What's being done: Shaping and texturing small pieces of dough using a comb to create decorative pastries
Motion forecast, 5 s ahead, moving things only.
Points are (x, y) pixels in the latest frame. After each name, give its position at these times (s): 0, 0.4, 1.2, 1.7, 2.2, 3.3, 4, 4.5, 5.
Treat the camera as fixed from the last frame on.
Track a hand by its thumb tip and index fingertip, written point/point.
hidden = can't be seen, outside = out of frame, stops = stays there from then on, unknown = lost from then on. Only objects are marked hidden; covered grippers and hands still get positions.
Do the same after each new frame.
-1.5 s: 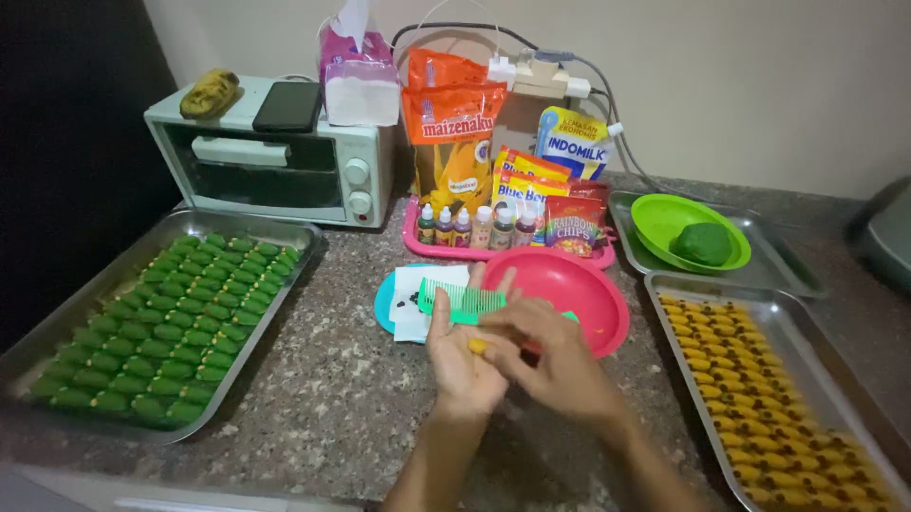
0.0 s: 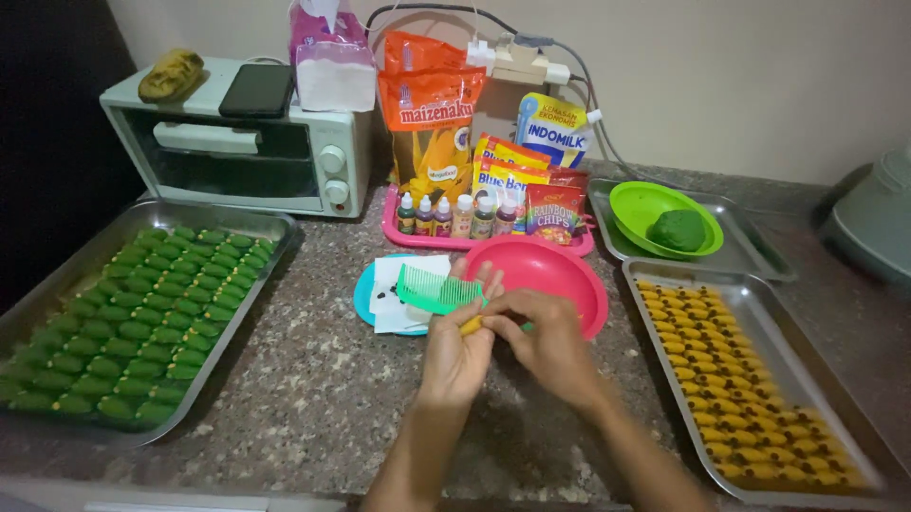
green plastic comb: (463, 299) (457, 296) (445, 289) (462, 291) (453, 289) (450, 271) (459, 275) (484, 280) (483, 282)
small yellow dough piece: (471, 324) (451, 316) (454, 316) (469, 309) (455, 328) hidden hidden hidden hidden
left hand: (481, 297)/(466, 262) (453, 289)/(445, 257) (460, 286)/(452, 252) (451, 281)/(454, 252) (425, 270)/(452, 250) (460, 248)/(500, 233) (453, 259)/(485, 239) (449, 244)/(513, 253) (443, 238)/(512, 252)
right hand: (482, 319)/(480, 310) (539, 297)/(536, 292) (470, 323)/(458, 302) (472, 320)/(472, 298) (481, 308)/(473, 301) (482, 234)/(478, 215) (481, 264)/(487, 230) (476, 327)/(465, 316) (470, 334)/(466, 327)

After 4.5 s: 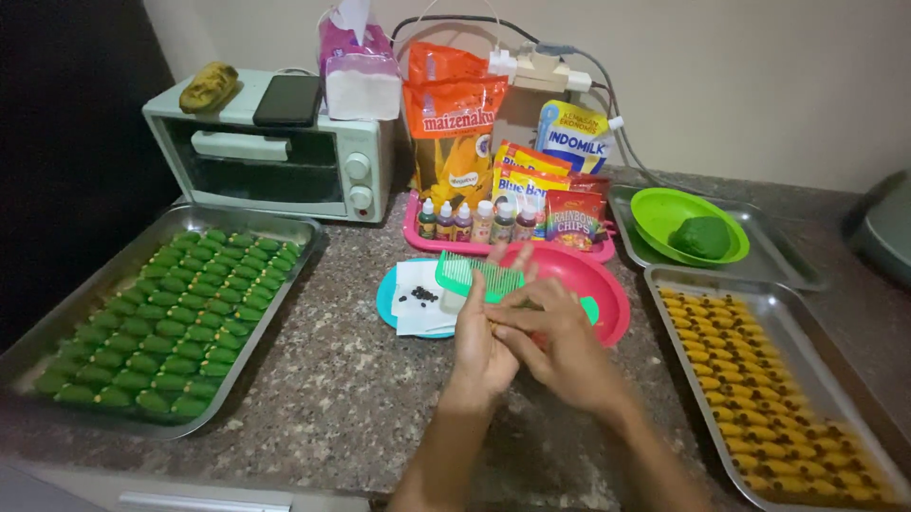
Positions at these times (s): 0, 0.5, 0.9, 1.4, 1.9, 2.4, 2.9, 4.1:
green plastic comb: (504, 286) (503, 288) (498, 281) (498, 287) (468, 283) (504, 287) (507, 306) (505, 305)
small yellow dough piece: hidden hidden (497, 328) (502, 326) (501, 326) (500, 326) (510, 312) (511, 311)
left hand: (469, 251)/(533, 260) (463, 244)/(532, 259) (460, 249)/(529, 250) (459, 250)/(522, 248) (452, 267)/(508, 249) (468, 272)/(518, 266) (492, 280)/(534, 266) (492, 272)/(530, 259)
right hand: (496, 333)/(485, 322) (490, 340)/(486, 333) (493, 336)/(489, 317) (502, 337)/(500, 322) (498, 244)/(502, 221) (496, 336)/(493, 318) (508, 266)/(499, 238) (504, 315)/(504, 302)

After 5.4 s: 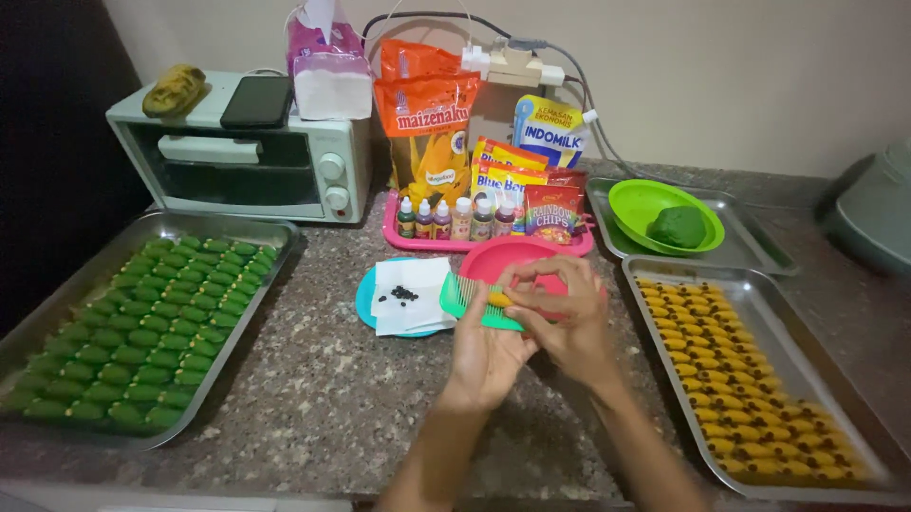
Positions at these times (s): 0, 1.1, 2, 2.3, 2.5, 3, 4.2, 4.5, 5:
green plastic comb: (501, 310) (288, 305) (337, 303) (392, 309) (399, 308) (394, 308) (333, 298) (370, 299) (379, 308)
small yellow dough piece: (500, 299) (270, 302) (320, 296) (386, 296) (394, 296) (387, 293) (314, 287) (354, 288) (371, 291)
left hand: (481, 279)/(516, 267) (233, 292)/(270, 262) (290, 284)/(327, 256) (375, 283)/(409, 267) (386, 281)/(419, 268) (378, 280)/(406, 270) (286, 281)/(315, 255) (325, 283)/(354, 258) (360, 289)/(389, 264)
right hand: (507, 310)/(505, 292) (423, 292)/(417, 291) (419, 263)/(418, 258) (380, 286)/(381, 282) (386, 285)/(388, 283) (384, 296)/(378, 288) (424, 299)/(425, 292) (423, 259)/(421, 259) (369, 294)/(367, 297)

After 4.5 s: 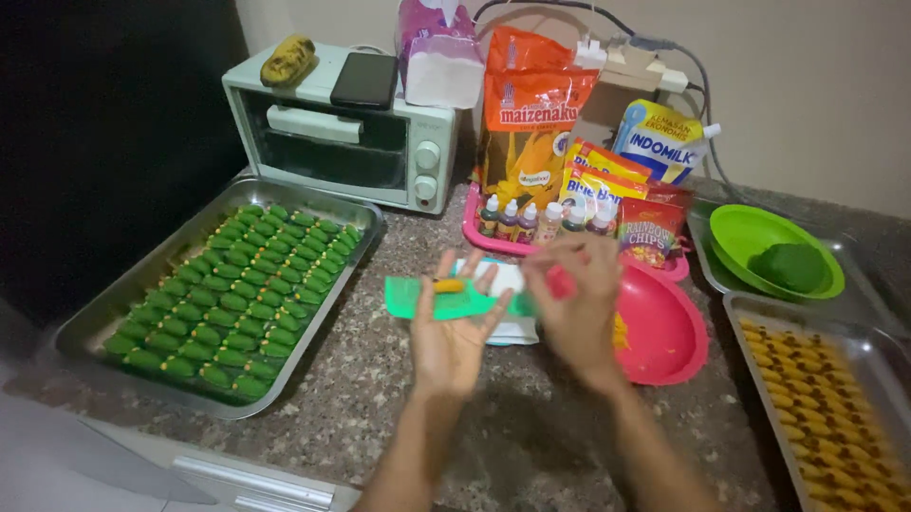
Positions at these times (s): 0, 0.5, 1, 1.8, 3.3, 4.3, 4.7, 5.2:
green plastic comb: (463, 300) (469, 310) (486, 314) (554, 340) (746, 450) (722, 452) (608, 333) (524, 309)
small yellow dough piece: (448, 286) (471, 293) (482, 296) (569, 326) outside outside stops
left hand: (423, 277)/(450, 254) (454, 288)/(483, 265) (459, 287)/(489, 261) (542, 308)/(579, 289) (728, 397)/(758, 403) (701, 396)/(734, 400) (570, 301)/(602, 277) (480, 285)/(518, 259)
right hand: (530, 268)/(529, 268) (478, 300)/(477, 303) (473, 305)/(472, 280) (575, 338)/(573, 317) outside outside (870, 424)/(858, 396) (615, 309)/(604, 300)

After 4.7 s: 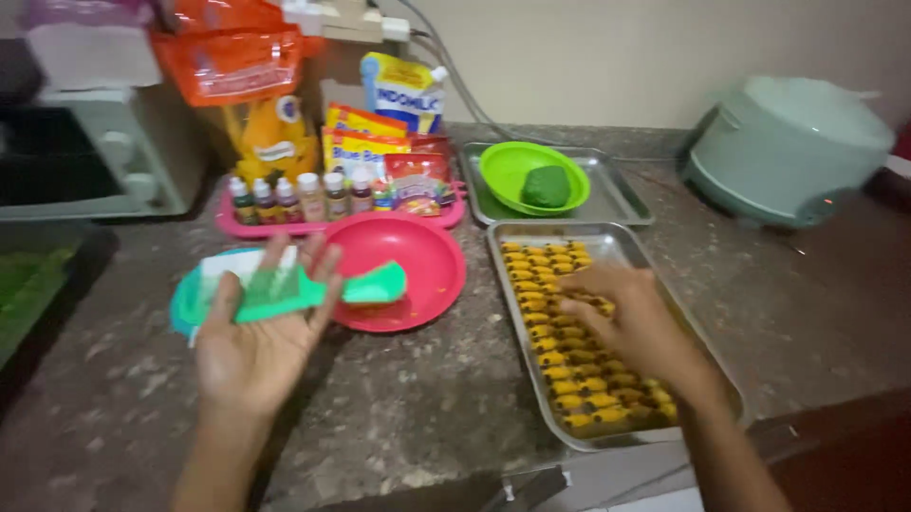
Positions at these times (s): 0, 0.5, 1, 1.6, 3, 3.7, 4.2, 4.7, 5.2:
green plastic comb: (303, 293) (244, 291) (244, 290) (254, 293) (266, 289) (267, 292) stops
left hand: (235, 270)/(287, 236) (179, 279)/(217, 239) (176, 283)/(216, 241) (186, 285)/(225, 245) (224, 279)/(249, 245) (220, 277)/(239, 245) (229, 280)/(249, 247) (229, 281)/(248, 250) (232, 279)/(255, 246)
right hand: (561, 306)/(556, 285) (387, 265)/(379, 258) (383, 282)/(372, 273) (394, 282)/(389, 279) (235, 343)/(219, 335) (445, 284)/(451, 284) (410, 304)/(407, 303) (407, 287)/(400, 292) (267, 325)/(250, 315)

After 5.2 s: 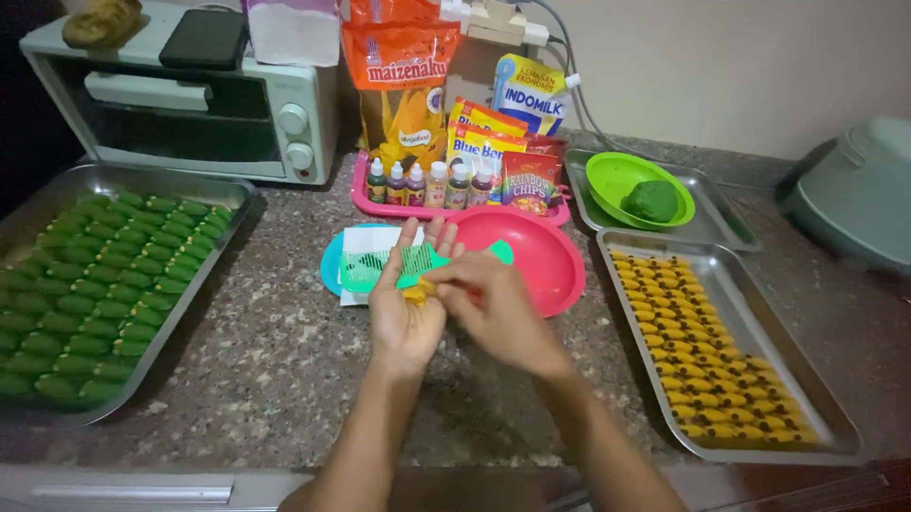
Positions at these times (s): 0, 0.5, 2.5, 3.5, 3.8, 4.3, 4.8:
green plastic comb: (426, 265) (429, 259) (464, 273) (458, 275) (477, 274) (451, 270) (438, 271)
small yellow dough piece: (416, 293) (417, 294) hidden hidden hidden hidden (436, 303)
left hand: (395, 247)/(414, 220) (406, 244)/(414, 213) (395, 257)/(386, 194) (372, 254)/(405, 213) (363, 246)/(394, 205) (359, 242)/(407, 209) (371, 244)/(434, 217)
right hand: (441, 290)/(427, 280) (447, 302)/(422, 293) (361, 262)/(347, 185) (408, 278)/(395, 220) (398, 259)/(390, 202) (377, 269)/(376, 211) (429, 206)/(408, 166)

